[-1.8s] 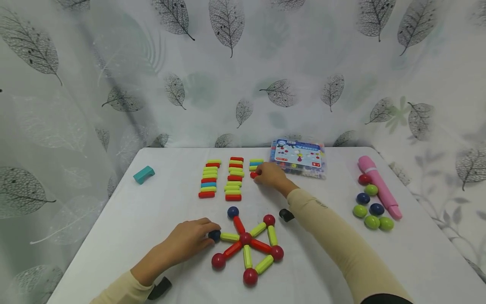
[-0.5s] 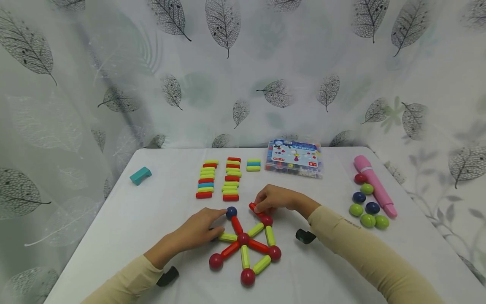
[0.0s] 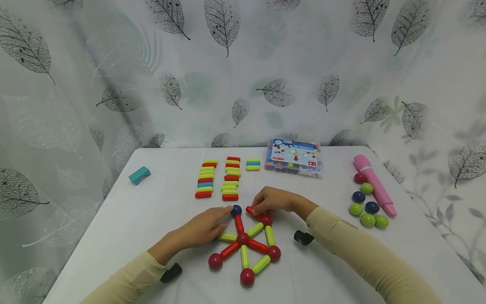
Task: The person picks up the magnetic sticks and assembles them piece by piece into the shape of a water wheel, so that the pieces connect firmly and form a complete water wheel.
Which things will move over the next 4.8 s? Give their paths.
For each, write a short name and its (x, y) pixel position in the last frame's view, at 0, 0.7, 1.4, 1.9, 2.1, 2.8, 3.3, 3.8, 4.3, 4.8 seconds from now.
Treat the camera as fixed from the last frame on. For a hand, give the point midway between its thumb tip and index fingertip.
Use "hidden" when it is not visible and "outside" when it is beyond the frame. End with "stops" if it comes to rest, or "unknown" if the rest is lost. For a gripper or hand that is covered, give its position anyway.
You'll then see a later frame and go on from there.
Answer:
red magnetic stick: (254, 213) (254, 215) (253, 216) (253, 216) (253, 216) (253, 216) (257, 220) (262, 226) (264, 232) (264, 232)
left hand: (232, 220) (238, 221) (240, 226) (234, 231) (230, 236) (225, 256) (224, 246) (227, 239) (227, 240) (223, 243)
right hand: (254, 213) (253, 214) (252, 215) (252, 206) (253, 209) (255, 215) (261, 219) (265, 226) (266, 210) (255, 170)

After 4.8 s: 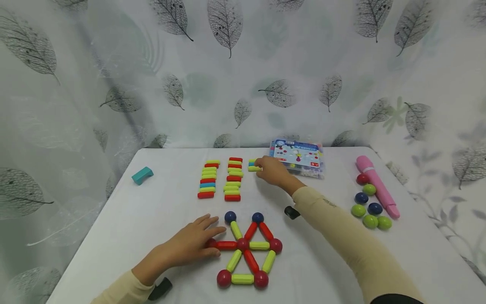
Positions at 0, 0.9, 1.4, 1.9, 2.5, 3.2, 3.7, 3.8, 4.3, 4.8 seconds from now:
yellow magnetic stick: (254, 169) (254, 169) (254, 172) (252, 175) (247, 200) (247, 215) (248, 219) stops
right hand: (257, 171) (257, 171) (256, 173) (253, 176) (246, 197) (245, 214) (247, 218) (247, 219) (246, 220) (242, 221)

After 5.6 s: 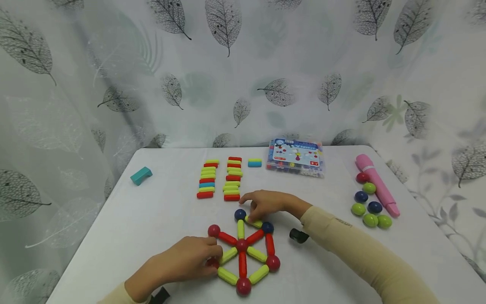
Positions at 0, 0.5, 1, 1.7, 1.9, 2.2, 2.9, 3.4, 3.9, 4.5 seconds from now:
red magnetic stick: (270, 245) (265, 263) (266, 269) stops
yellow magnetic stick: (254, 222) (269, 234) (271, 238) stops
light blue magnetic stick: (254, 165) (254, 165) (254, 165) (252, 165) (254, 167) (255, 169) (253, 188) (252, 207) (253, 217) (252, 219)
left hand: (221, 270) (214, 239) stops
right hand: (245, 215) (260, 218) (266, 183) (256, 167) (257, 168) (256, 170) (254, 187) (253, 206) (253, 215) (252, 218)

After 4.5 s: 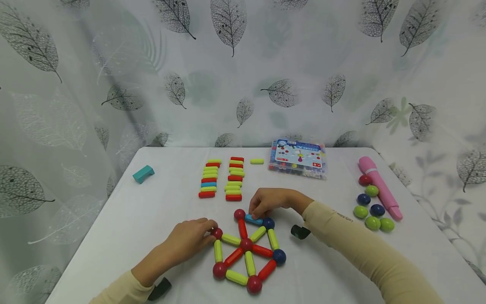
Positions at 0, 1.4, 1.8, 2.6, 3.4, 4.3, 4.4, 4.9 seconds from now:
red magnetic stick: (267, 270) (251, 279) (247, 279) stops
yellow magnetic stick: (273, 239) (274, 257) (273, 262) stops
light blue magnetic stick: (254, 220) (267, 229) (270, 231) stops
yellow magnetic stick: (257, 161) (257, 161) (257, 161) (255, 161) (255, 165) (252, 181) (250, 185) (250, 207)
left hand: (219, 238) (218, 254) stops
right hand: (254, 218) (270, 227) (274, 227) (255, 161) (257, 166) (249, 179) (248, 183) (247, 206)

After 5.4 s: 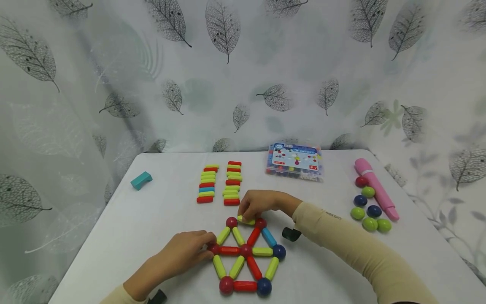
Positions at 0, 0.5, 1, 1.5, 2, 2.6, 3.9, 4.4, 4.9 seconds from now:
magnetic stick-and-ball wheel: (246, 251) (245, 255) (246, 257) stops
red magnetic stick: (245, 286) (242, 292) (240, 294) stops
yellow magnetic stick: (272, 269) (271, 277) (270, 280) stops
light blue magnetic stick: (269, 237) (271, 244) (272, 247) stops
yellow magnetic stick: (246, 220) (249, 224) (251, 226) (251, 227) (252, 228) (253, 227) (252, 229) stops
left hand: (218, 255) (218, 254) (218, 255) (218, 255) (219, 256) (226, 245) (239, 232) stops
right hand: (244, 220) (246, 224) (247, 226) (247, 227) (247, 228) stops

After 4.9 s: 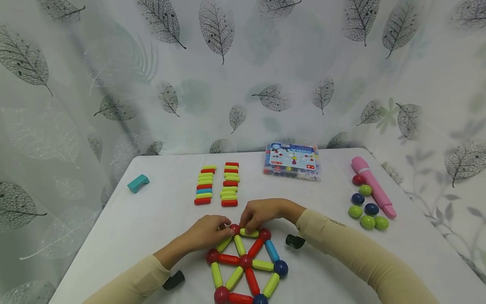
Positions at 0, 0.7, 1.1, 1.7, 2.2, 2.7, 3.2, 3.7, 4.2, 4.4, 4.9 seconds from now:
red magnetic stick: (241, 299) (241, 299) (231, 290) (228, 286) stops
yellow magnetic stick: (271, 285) (271, 285) (263, 289) stops
red magnetic stick: (229, 203) (229, 203) (229, 203) (229, 203) (229, 203) (228, 203) (230, 205) (244, 223) (245, 247) stops
left hand: (235, 232) (218, 256) (220, 242) (221, 237) (220, 238) (219, 239) (219, 240) (215, 242) (218, 247) (221, 250) (222, 255)
right hand: (245, 233) (249, 234) (255, 231) (257, 230) (247, 210) (233, 207) (236, 207) (244, 225) (247, 252) (246, 252) (260, 229)

